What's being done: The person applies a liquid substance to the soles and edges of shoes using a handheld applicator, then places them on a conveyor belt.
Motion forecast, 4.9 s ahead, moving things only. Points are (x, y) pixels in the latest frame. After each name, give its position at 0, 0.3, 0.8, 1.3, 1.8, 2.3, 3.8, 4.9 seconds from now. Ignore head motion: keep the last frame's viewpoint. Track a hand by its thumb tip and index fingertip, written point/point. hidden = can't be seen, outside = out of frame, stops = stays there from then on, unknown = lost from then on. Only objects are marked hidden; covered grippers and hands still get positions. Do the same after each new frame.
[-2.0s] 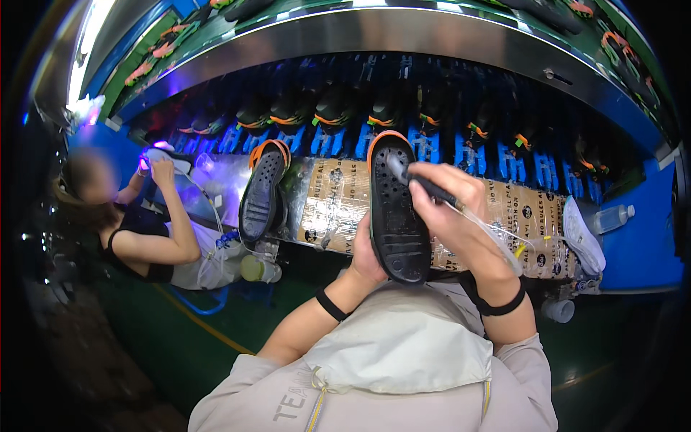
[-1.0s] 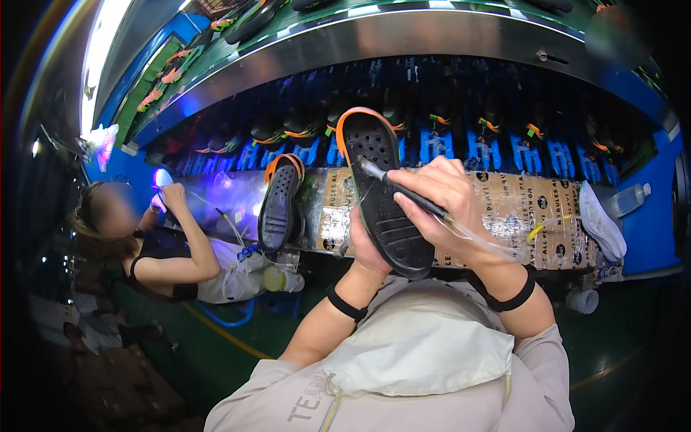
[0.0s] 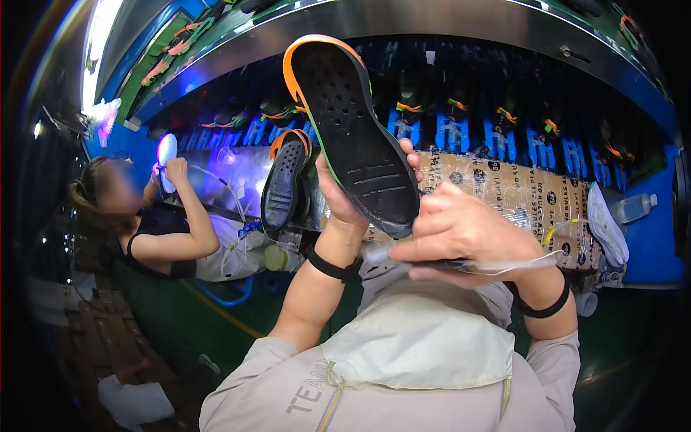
black brush applicator with tube: (430, 261) (442, 263) (447, 254) (448, 232) (423, 266) (437, 245) (455, 196) (480, 193)
black sole with orange heel: (352, 138) (355, 127) (422, 127) (439, 129) (352, 122) (423, 124) (401, 178) (384, 171)
left hand: (311, 149)/(387, 125) (302, 138)/(396, 124) (365, 116)/(419, 118) (389, 116)/(425, 121) (298, 131)/(395, 118) (359, 123)/(425, 128) (378, 178)/(412, 172) (358, 187)/(381, 166)
right hand: (413, 265)/(393, 247) (421, 269)/(401, 251) (437, 264)/(416, 249) (437, 248)/(423, 232) (409, 269)/(395, 248) (426, 254)/(410, 235) (443, 208)/(436, 192) (473, 196)/(472, 186)

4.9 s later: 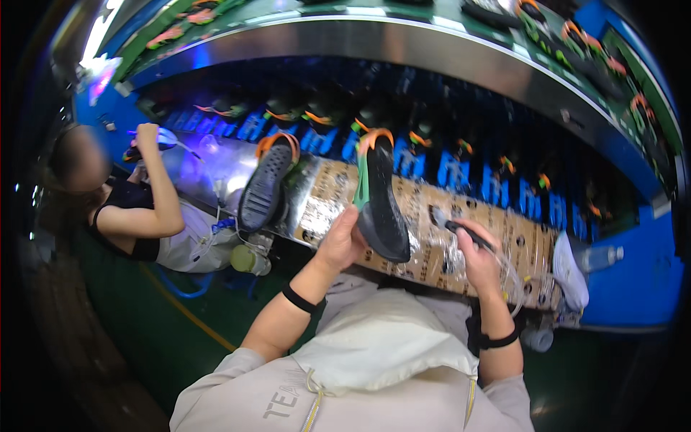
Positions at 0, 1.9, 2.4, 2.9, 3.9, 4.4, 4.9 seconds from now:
black brush applicator with tube: (464, 231) (455, 234) (452, 233) (582, 209) (634, 151) (475, 226) (428, 208)
black sole with orange heel: (380, 197) outside outside outside outside outside hidden
black sole with orange heel: hidden hidden hidden (192, 26) (253, 167) (374, 207) (392, 227)
left hand: (351, 206)/(373, 189) (205, 15)/outside unknown
right hand: (458, 233)/(457, 224) (448, 236)/(454, 219) (445, 236)/(452, 218) (577, 229)/(587, 209) (638, 154)/(635, 138) (465, 226)/(465, 211) (413, 208)/(411, 195)

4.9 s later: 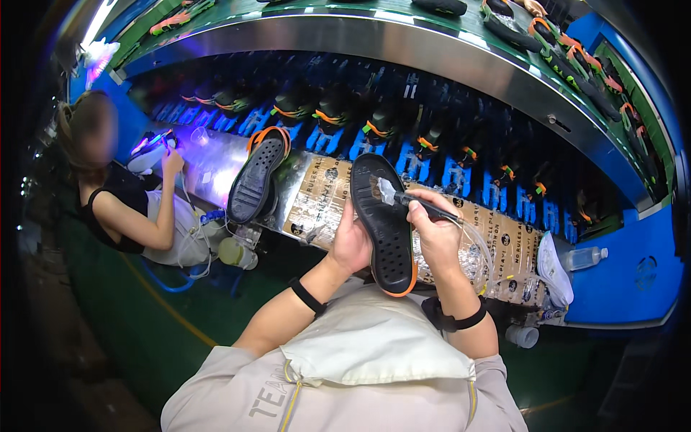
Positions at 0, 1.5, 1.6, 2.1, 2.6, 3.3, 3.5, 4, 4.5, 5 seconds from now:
black brush applicator with tube: (423, 205) (427, 199) (408, 217) (405, 226) (401, 249) (415, 236) (422, 228) (419, 247) (446, 228) (436, 220)
black sole with orange heel: (384, 224) (385, 228) (387, 228) (360, 202) (333, 165) (403, 142) (427, 161) (431, 186) (359, 161) (361, 242)
left hand: (346, 196)/(391, 192) (352, 197)/(392, 193) (354, 195)/(394, 192) (325, 171)/(378, 167) (285, 142)/(359, 129) (354, 93)/(405, 96) (413, 109)/(443, 133) (472, 152)/(444, 177) (310, 127)/(355, 124) (344, 225)/(376, 235)
right hand: (409, 204)/(407, 191) (414, 205)/(413, 186) (402, 223)/(398, 207) (394, 231)/(395, 212) (383, 263)/(378, 239) (401, 245)/(392, 224) (408, 241)/(399, 216) (409, 256)/(390, 238) (437, 233)/(432, 217) (423, 216)/(422, 211)

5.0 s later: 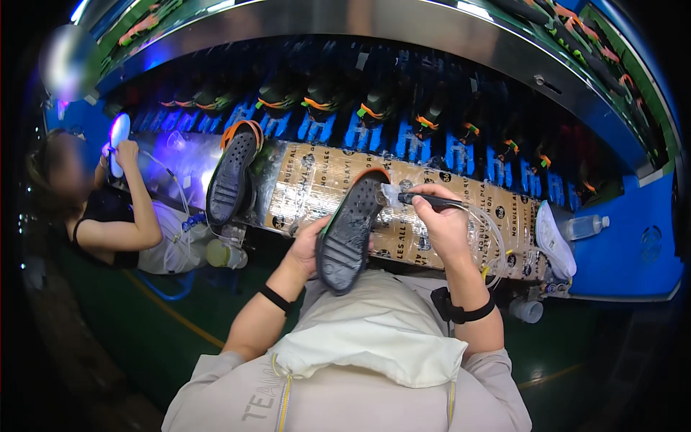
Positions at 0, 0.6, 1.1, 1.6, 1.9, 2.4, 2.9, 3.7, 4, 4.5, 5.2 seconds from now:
black brush applicator with tube: (428, 201) (386, 249) (378, 197) (383, 198) (377, 210) (386, 217) (391, 256) (407, 257) (402, 239) (463, 174) (438, 201)
black sole with orange heel: (351, 230) (362, 194) (356, 201) (357, 193) (349, 183) (334, 168) (318, 136) (412, 150) (418, 161) (389, 192) (377, 174)
left hand: (331, 214)/(366, 221) (342, 189)/(384, 189) (330, 192)/(373, 183) (325, 186)/(373, 175) (317, 184)/(365, 172) (297, 165)/(365, 155) (273, 140)/(354, 122) (370, 127)/(398, 129) (391, 133)/(409, 134) (369, 163)/(398, 174) (351, 169)/(379, 167)
right hand: (412, 198)/(411, 192) (379, 252)/(381, 247) (368, 196)/(366, 176) (370, 200)/(368, 184) (365, 215)/(359, 198) (368, 235)/(362, 214) (378, 266)/(365, 244) (394, 259)/(379, 239) (395, 258)/(379, 239) (448, 179)/(447, 164) (429, 200)/(425, 192)

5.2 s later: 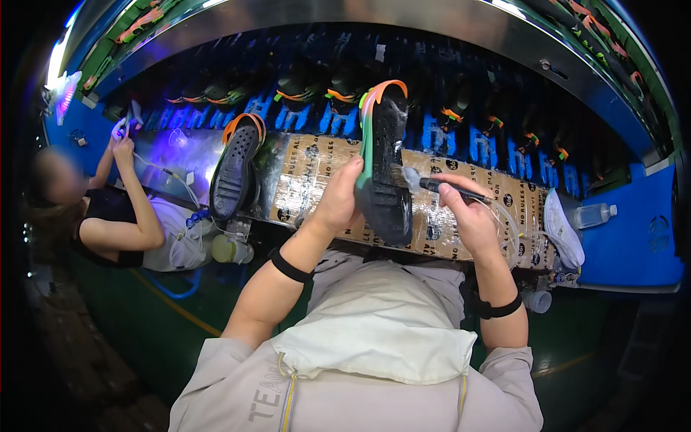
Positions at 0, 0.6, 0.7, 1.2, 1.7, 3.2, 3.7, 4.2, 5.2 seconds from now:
black brush applicator with tube: (448, 189) (465, 191) (467, 189) (446, 188) (444, 187) (443, 198) (439, 193) (441, 190) (390, 152)
black sole with orange heel: (384, 164) (366, 159) (348, 152) (314, 157) outside outside outside outside hidden
black sole with orange heel: hidden hidden hidden (130, 14) (130, 14) (164, 5) (143, 31) (221, 111) (364, 186)
left hand: (358, 158)/(386, 156) (327, 151)/(372, 147) (310, 155)/(358, 145) (246, 153)/(315, 139) (164, 39)/(196, 25) (148, 28)/(152, 16) (148, 35)/(139, 50) (218, 107)/(241, 96) (328, 167)/(374, 158)
right hand: (439, 188)/(435, 180) (460, 194)/(456, 182) (462, 189)/(459, 178) (445, 191)/(445, 180) (442, 191)/(443, 180) (439, 197)/(441, 185) (437, 196)/(438, 184) (436, 192)/(436, 179) (370, 153)/(369, 139)

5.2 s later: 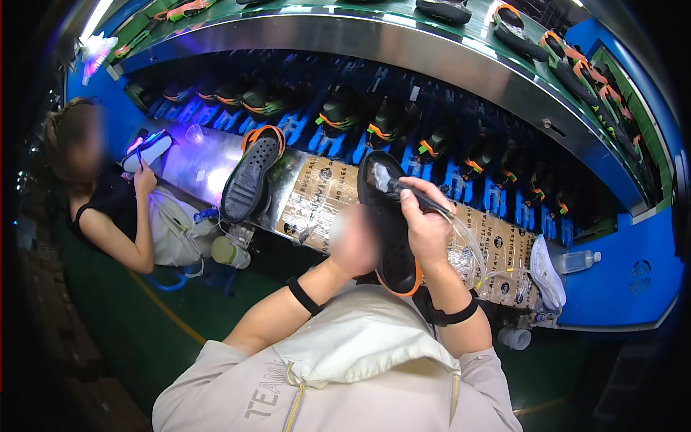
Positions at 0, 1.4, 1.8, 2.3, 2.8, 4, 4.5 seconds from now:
black brush applicator with tube: (419, 197) (388, 245) (379, 253) (396, 237) (396, 233) (421, 217) (388, 202)
black sole with orange heel: (390, 222) (352, 198) (331, 168) (347, 145) (406, 175) (336, 239) (370, 214)
left hand: (356, 198)/(398, 196) (314, 169)/(375, 169) (285, 146)/(358, 148) (280, 114)/(377, 114) (431, 128)/(424, 168) (316, 222)/(347, 234) (343, 215)/(376, 212)
right hand: (401, 194)/(402, 181) (376, 248)/(374, 230) (369, 263)/(362, 247) (377, 253)/(371, 232) (387, 248)/(372, 229) (410, 216)/(408, 208) (376, 198)/(380, 188)

